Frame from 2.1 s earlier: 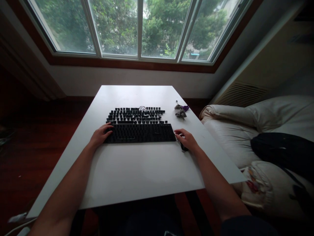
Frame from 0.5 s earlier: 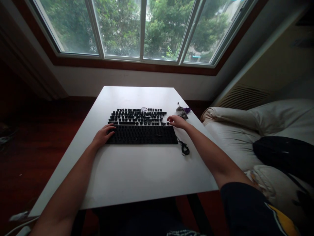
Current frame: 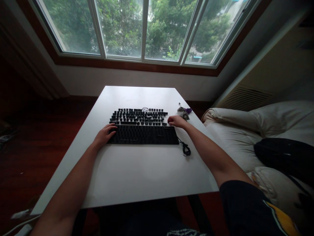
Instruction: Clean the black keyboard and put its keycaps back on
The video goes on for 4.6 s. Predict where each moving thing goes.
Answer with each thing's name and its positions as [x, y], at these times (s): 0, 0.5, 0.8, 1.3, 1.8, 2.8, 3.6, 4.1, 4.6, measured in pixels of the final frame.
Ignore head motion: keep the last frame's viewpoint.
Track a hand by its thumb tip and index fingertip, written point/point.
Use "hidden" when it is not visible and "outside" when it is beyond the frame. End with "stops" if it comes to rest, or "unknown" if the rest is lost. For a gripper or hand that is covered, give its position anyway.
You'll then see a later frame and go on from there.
small black keycap: [169, 123] [175, 133] [174, 140] stops
right hand: [170, 124]/[169, 123] [176, 135]/[175, 133] [175, 142]/[174, 141] stops

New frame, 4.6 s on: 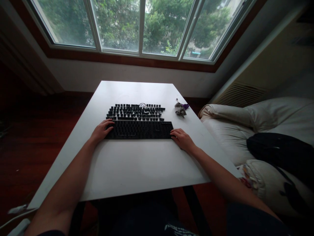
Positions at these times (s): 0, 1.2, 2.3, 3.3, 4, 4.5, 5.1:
wide black keycap: [162, 119] [162, 119] [165, 117] [167, 133] [167, 135] hidden hidden
right hand: [173, 137]/[170, 136] [165, 119]/[164, 119] [167, 119]/[166, 117] [170, 136]/[167, 135] [167, 141]/[166, 129] [166, 144]/[164, 134] [167, 139]/[164, 137]

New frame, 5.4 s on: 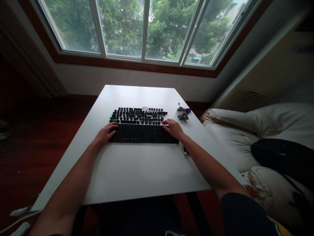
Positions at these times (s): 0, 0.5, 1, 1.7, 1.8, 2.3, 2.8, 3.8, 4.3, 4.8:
small black keycap: [159, 123] [159, 123] [160, 123] [164, 138] [164, 138] [164, 138] [165, 139] [164, 139] hidden hidden
right hand: [164, 126]/[162, 125] [160, 124]/[159, 122] [161, 124]/[161, 123] [165, 140]/[163, 138] [165, 140]/[163, 138] [166, 141]/[164, 139] [166, 140]/[164, 139] [165, 142]/[163, 135] [159, 144]/[161, 133] [160, 142]/[162, 131]

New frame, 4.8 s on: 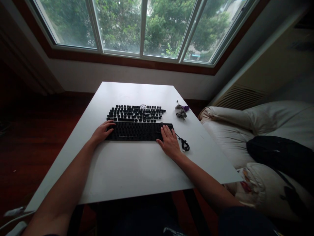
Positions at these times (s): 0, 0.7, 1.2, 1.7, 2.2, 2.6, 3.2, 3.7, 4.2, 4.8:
small black keycap: [155, 121] [155, 121] [155, 121] [155, 121] [154, 121] [155, 120] [159, 135] [158, 137] [158, 138] hidden
right hand: [157, 140]/[160, 129] [158, 141]/[161, 130] [156, 142]/[159, 131] [156, 121]/[155, 120] [155, 121]/[155, 119] [155, 119]/[155, 118] [159, 137]/[158, 136] [159, 138]/[157, 137] [159, 139]/[157, 136] [156, 139]/[158, 127]

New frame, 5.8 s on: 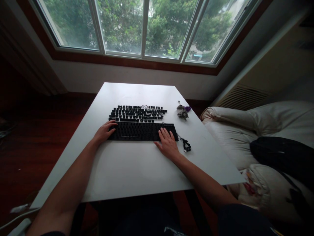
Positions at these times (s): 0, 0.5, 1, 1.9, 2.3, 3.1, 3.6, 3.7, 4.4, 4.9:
small black keycap: [153, 121] [153, 121] [153, 121] [153, 121] [152, 120] [153, 119] [157, 126] [157, 131] [157, 136] [157, 136]
right hand: [156, 142]/[158, 130] [160, 139]/[159, 137] [161, 138]/[159, 139] [155, 121]/[154, 120] [152, 122]/[152, 120] [154, 121]/[152, 120] [159, 128]/[158, 127] [159, 133]/[158, 131] [158, 137]/[156, 136] [158, 138]/[157, 138]

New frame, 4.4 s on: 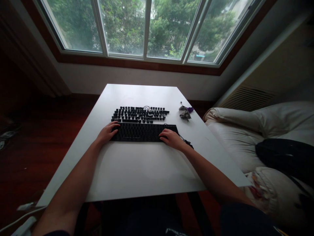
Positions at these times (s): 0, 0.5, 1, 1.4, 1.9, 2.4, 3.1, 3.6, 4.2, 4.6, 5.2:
small black keycap: [151, 122] [151, 122] [151, 122] [151, 122] [151, 122] [151, 122] [151, 121] [153, 121] [156, 136] [155, 137] [156, 139]
right hand: [161, 138]/[159, 137] [161, 139]/[159, 139] [160, 142]/[157, 135] [157, 144]/[159, 131] [161, 142]/[159, 138] [161, 139]/[159, 139] [153, 122]/[152, 121] [154, 123]/[153, 122] [157, 138]/[156, 137] [156, 139]/[155, 138] [154, 142]/[153, 131]

